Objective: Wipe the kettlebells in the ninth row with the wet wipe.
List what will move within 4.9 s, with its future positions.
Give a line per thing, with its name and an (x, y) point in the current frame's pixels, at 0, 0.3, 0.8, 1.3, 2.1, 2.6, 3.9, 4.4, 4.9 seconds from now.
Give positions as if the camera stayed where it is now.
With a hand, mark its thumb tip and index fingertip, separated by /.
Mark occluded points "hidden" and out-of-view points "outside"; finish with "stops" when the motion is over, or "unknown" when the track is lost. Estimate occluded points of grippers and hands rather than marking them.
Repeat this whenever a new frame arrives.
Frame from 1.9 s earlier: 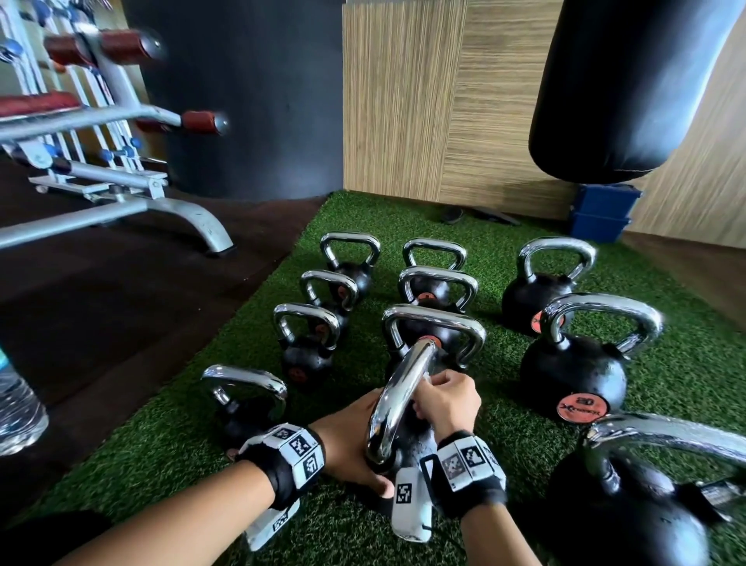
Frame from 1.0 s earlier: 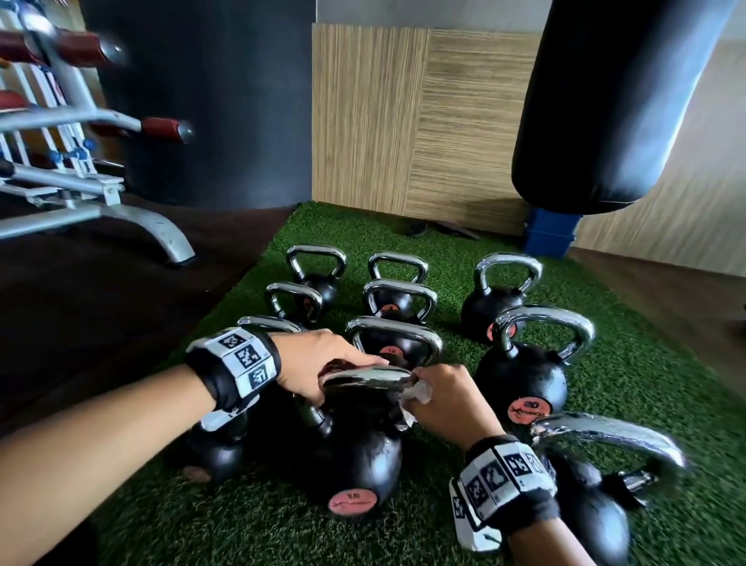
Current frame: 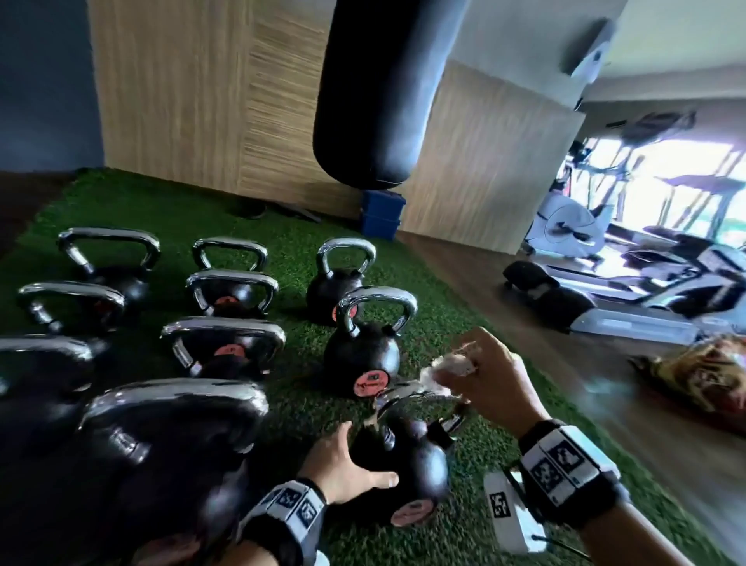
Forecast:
black 20 kg kettlebell with chrome handle: (402, 457) (415, 450) (417, 445) (416, 445) (412, 449) (447, 430) (405, 451) (410, 449) (406, 441)
white wet wipe: (446, 371) (453, 378) (442, 388) (471, 392) (466, 440) (463, 428) (390, 395) (366, 438) (379, 378)
left hand: (399, 478)/(354, 422) (411, 444)/(397, 442) (401, 439)/(392, 427) (394, 441)/(388, 435) (399, 456)/(354, 483) (456, 425)/(452, 416) (386, 405)/(384, 379) (379, 443)/(361, 419) (382, 386)/(375, 370)
right hand: (432, 374)/(448, 352) (447, 376)/(445, 358) (439, 388)/(432, 384) (470, 391)/(464, 380) (468, 438)/(466, 431) (469, 434)/(476, 420) (432, 433)/(432, 436) (434, 433)/(432, 432) (448, 471)/(441, 469)

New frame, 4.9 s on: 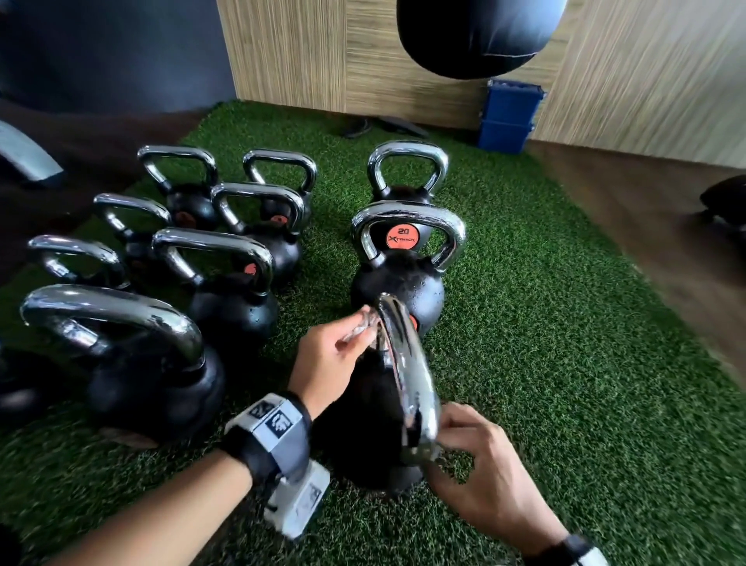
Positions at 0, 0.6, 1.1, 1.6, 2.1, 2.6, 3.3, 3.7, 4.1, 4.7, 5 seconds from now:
white wet wipe: (367, 321) (383, 320) (390, 308) (378, 371) (370, 442) (358, 331) (438, 314) (432, 343) (422, 339) (423, 317) (415, 321)
left hand: (368, 331)/(366, 310) (381, 312)/(388, 315) (386, 313)/(393, 292) (377, 375)/(384, 357) (376, 451)/(380, 423) (344, 334)/(358, 313) (374, 460)/(371, 340) (400, 452)/(400, 354) (377, 445)/(390, 363) (376, 445)/(381, 354) (379, 444)/(384, 352)
right hand: (416, 464)/(410, 457) (406, 375)/(401, 363) (407, 376)/(401, 362) (406, 375)/(402, 361) (410, 376)/(404, 363) (420, 332)/(419, 304) (439, 331)/(447, 315) (426, 351)/(437, 339) (413, 347)/(410, 342) (434, 325)/(429, 304) (428, 328)/(422, 309)

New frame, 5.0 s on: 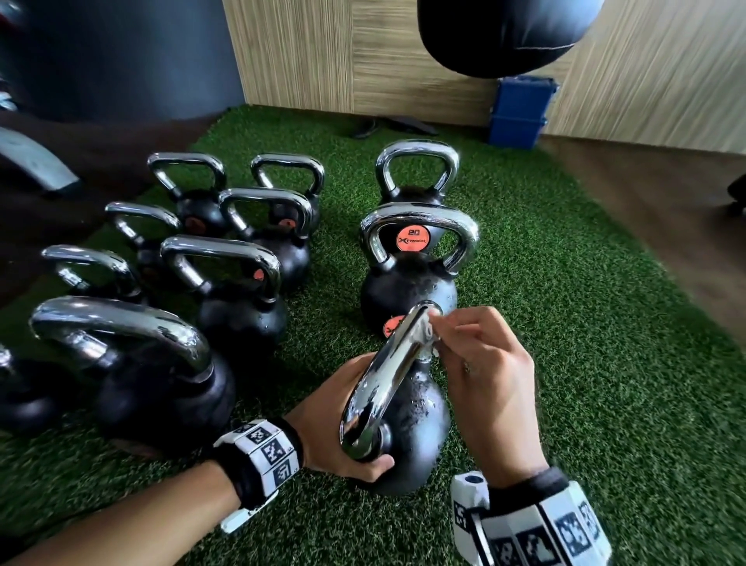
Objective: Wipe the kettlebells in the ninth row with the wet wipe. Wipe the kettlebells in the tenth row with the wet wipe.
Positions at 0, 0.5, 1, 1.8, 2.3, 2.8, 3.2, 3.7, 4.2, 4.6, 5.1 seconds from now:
black 20 kg kettlebell with chrome handle: (396, 406) (394, 403) (397, 402) (396, 406) (394, 408) (395, 408) (399, 404) (394, 414) (398, 409) (399, 411) (374, 407)
white wet wipe: (427, 329) (384, 405) (372, 451) (386, 421) (394, 403) (426, 356) (436, 338) (444, 340) (461, 355) (481, 383) (515, 240)
left hand: (391, 458)/(395, 361) (381, 480)/(381, 372) (395, 454)/(392, 347) (392, 454)/(384, 358) (388, 449)/(382, 354) (391, 455)/(388, 359) (390, 464)/(395, 359) (367, 469)/(377, 305) (376, 420)/(427, 304) (363, 400)/(430, 324) (422, 315)/(431, 248)
right hand: (440, 337)/(434, 316) (381, 438)/(397, 431) (365, 459)/(375, 457) (371, 411)/(358, 425) (382, 401)/(367, 372) (406, 365)/(421, 361) (428, 346)/(436, 352) (431, 343)/(449, 325) (442, 350)/(438, 343) (462, 381)/(456, 364) (502, 248)/(496, 236)

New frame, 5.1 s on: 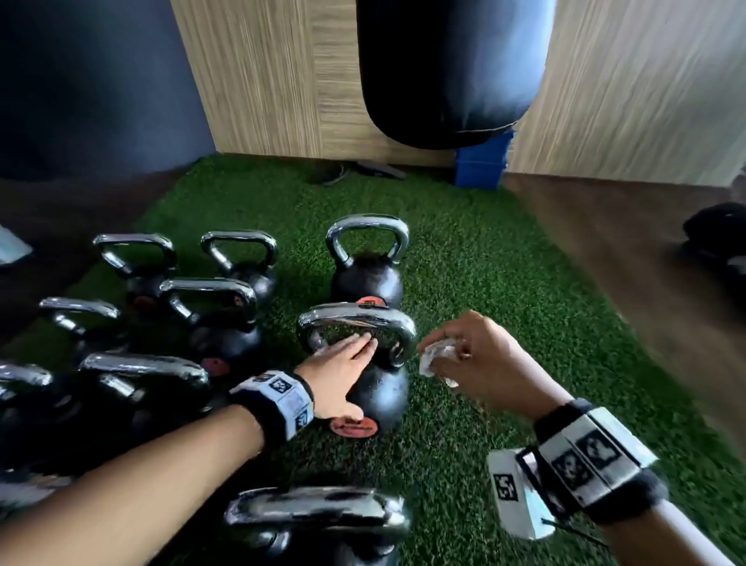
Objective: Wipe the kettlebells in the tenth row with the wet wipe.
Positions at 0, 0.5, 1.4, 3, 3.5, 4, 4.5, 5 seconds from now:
black 20 kg kettlebell with chrome handle: (364, 373) (363, 371) (361, 370) (358, 356) (351, 357) (360, 374) stops
white wet wipe: (438, 358) (392, 291) (385, 304) (380, 344) (354, 294) (325, 306) (301, 315) (304, 352)
left hand: (365, 413)/(374, 337) (368, 416)/(380, 337) (369, 416)/(377, 335) (351, 311)/(351, 330) (350, 275)/(357, 274) unknown
right hand: (426, 367)/(419, 354) (391, 295)/(380, 285) (395, 312)/(389, 316) (389, 352)/(387, 336) (355, 303)/(382, 279) (378, 360)/(396, 353) (372, 363)/(390, 356) (375, 363)/(398, 354)

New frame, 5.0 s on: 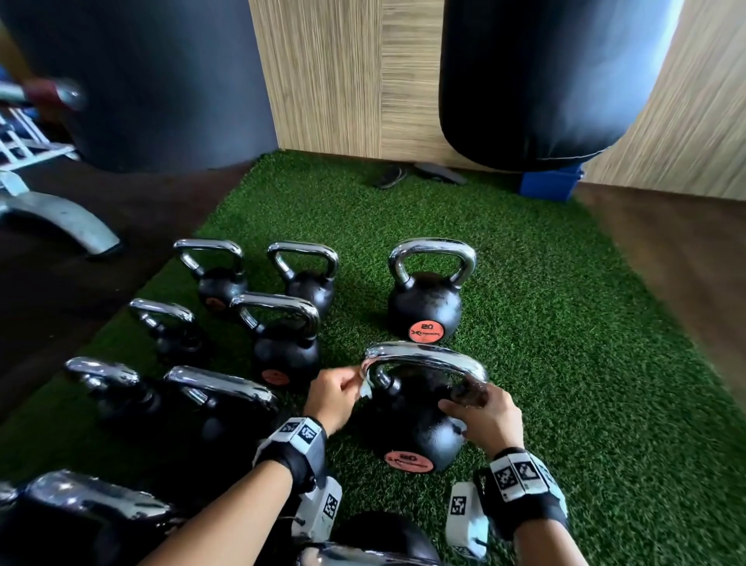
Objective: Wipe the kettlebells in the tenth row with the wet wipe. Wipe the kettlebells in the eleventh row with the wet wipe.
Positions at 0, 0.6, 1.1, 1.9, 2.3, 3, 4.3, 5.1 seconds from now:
white wet wipe: (365, 382) (385, 369) (406, 345) (413, 329) (415, 350) (396, 441) (478, 367) (440, 367)
left hand: (362, 381)/(364, 388) (393, 360)/(376, 376) (401, 358)/(391, 374) (411, 329)/(412, 315) (411, 352)/(408, 348) (397, 433)/(403, 419) (444, 440)/(410, 361) (414, 440)/(413, 364)
right hand: (437, 404)/(460, 395) (473, 446)/(468, 432) (425, 409)/(435, 371) (422, 410)/(436, 377) (423, 410)/(437, 376) (421, 411)/(436, 378) (478, 357)/(482, 351) (441, 354)/(442, 350)

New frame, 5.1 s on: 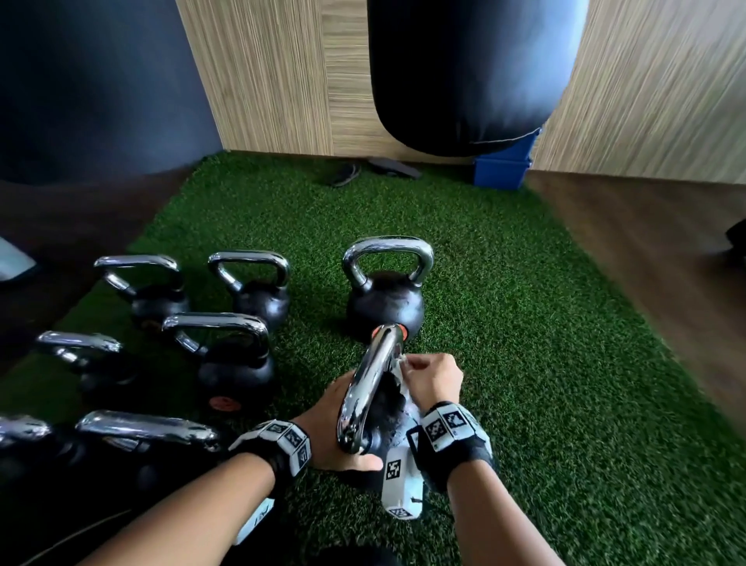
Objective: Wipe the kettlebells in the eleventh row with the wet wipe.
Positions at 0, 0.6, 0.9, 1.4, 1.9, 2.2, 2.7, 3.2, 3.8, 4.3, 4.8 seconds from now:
white wet wipe: (403, 373) (399, 350) (395, 367) (380, 415) (362, 459) (370, 454) (374, 443) (382, 414) (392, 360) (397, 349) (395, 361)
left hand: (380, 460)/(373, 374) (381, 460)/(373, 396) (380, 461)/(374, 367) (380, 459)/(375, 375) (354, 437)/(348, 381) (364, 455)/(356, 389) (379, 468)/(369, 391) (379, 461)/(379, 405) (373, 461)/(356, 387) (379, 445)/(366, 412) (357, 484)/(378, 385)
right hand: (404, 360)/(404, 355) (392, 341)/(389, 325) (387, 359)/(386, 345) (370, 413)/(385, 397) (357, 460)/(368, 440) (371, 447)/(366, 436) (372, 426)/(358, 424) (364, 401)/(356, 397) (375, 366)/(385, 362) (393, 347)/(398, 357) (388, 351)/(410, 335)

